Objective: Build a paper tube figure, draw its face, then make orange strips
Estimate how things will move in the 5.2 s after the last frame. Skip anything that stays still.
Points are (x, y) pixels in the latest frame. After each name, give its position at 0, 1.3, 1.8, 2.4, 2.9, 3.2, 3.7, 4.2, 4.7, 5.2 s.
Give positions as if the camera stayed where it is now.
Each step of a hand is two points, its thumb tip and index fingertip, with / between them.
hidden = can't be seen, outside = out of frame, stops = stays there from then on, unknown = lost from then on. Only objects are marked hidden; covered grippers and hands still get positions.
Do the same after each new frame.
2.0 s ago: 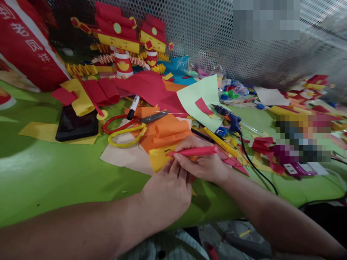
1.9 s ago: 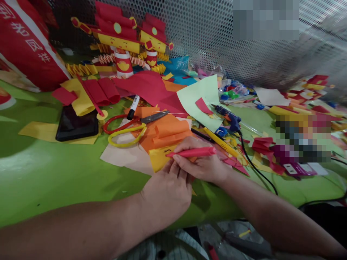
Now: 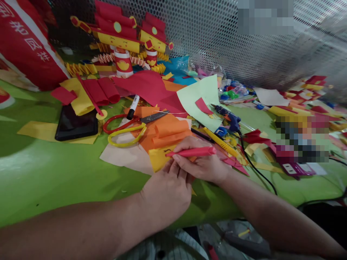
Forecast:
red marker pen: (192, 152) (222, 137) (219, 140) (216, 141) (215, 141) stops
yellow and orange paper tube figure head: (165, 147) (170, 141) stops
left hand: (188, 182)/(190, 169) (189, 178)/(190, 163) stops
right hand: (175, 155)/(175, 157) (202, 138)/(204, 140) (199, 141)/(201, 143) (196, 142)/(199, 142) stops

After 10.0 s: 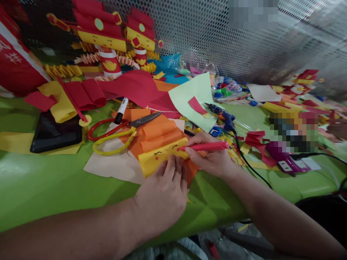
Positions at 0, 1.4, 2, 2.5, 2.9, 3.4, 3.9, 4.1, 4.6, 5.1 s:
red marker pen: (204, 147) (220, 138) (189, 149) (185, 154) (184, 155) (182, 155) stops
left hand: (185, 186)/(184, 167) (191, 194)/(182, 168) (189, 190)/(184, 171) (188, 191)/(185, 173) (188, 191)/(185, 174) (186, 190)/(184, 175) (186, 190)/(183, 176) (186, 190)/(182, 178) (186, 190)/(182, 178) (186, 191)/(180, 180)
right hand: (186, 148)/(188, 150) (200, 138)/(200, 140) (169, 153)/(171, 156) (165, 158)/(166, 162) (166, 158)/(167, 162) (162, 159)/(164, 163) stops

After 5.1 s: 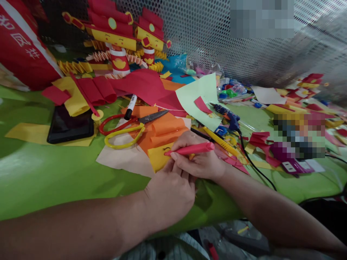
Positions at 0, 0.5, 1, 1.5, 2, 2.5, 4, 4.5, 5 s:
red marker pen: (190, 149) (190, 149) (216, 139) (228, 138) (218, 140) (215, 140) (215, 131) (214, 131) (212, 139)
yellow and orange paper tube figure head: (164, 145) (164, 145) (169, 143) (170, 139) (171, 139) (170, 139) (168, 135) stops
left hand: (193, 185)/(187, 175) (193, 184)/(191, 172) (196, 184)/(191, 164) (196, 183)/(190, 164) (197, 183)/(190, 164) (197, 184)/(190, 164) (198, 184)/(189, 160) (193, 181)/(188, 163) (194, 182)/(188, 164)
right hand: (172, 153)/(173, 156) (172, 153)/(173, 155) (190, 142)/(192, 145) (204, 141)/(206, 142) (198, 143)/(200, 145) (197, 142)/(199, 144) (207, 131)/(204, 133) (202, 131)/(201, 133) (192, 141)/(194, 143)

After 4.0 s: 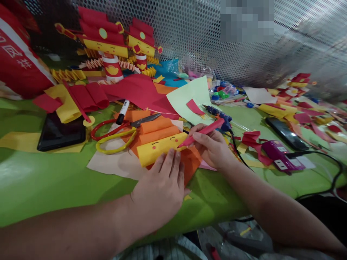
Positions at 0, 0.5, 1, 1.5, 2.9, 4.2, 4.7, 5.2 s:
red marker pen: (202, 134) (201, 133) (200, 141) (196, 143) (194, 143) (196, 142) (197, 141) (200, 141)
right hand: (193, 134)/(192, 135) (190, 134)/(191, 136) (181, 144)/(183, 146) (177, 146)/(180, 147) (177, 146)/(179, 147) (180, 145)/(180, 147) (180, 144)/(181, 147) (181, 144)/(183, 144)

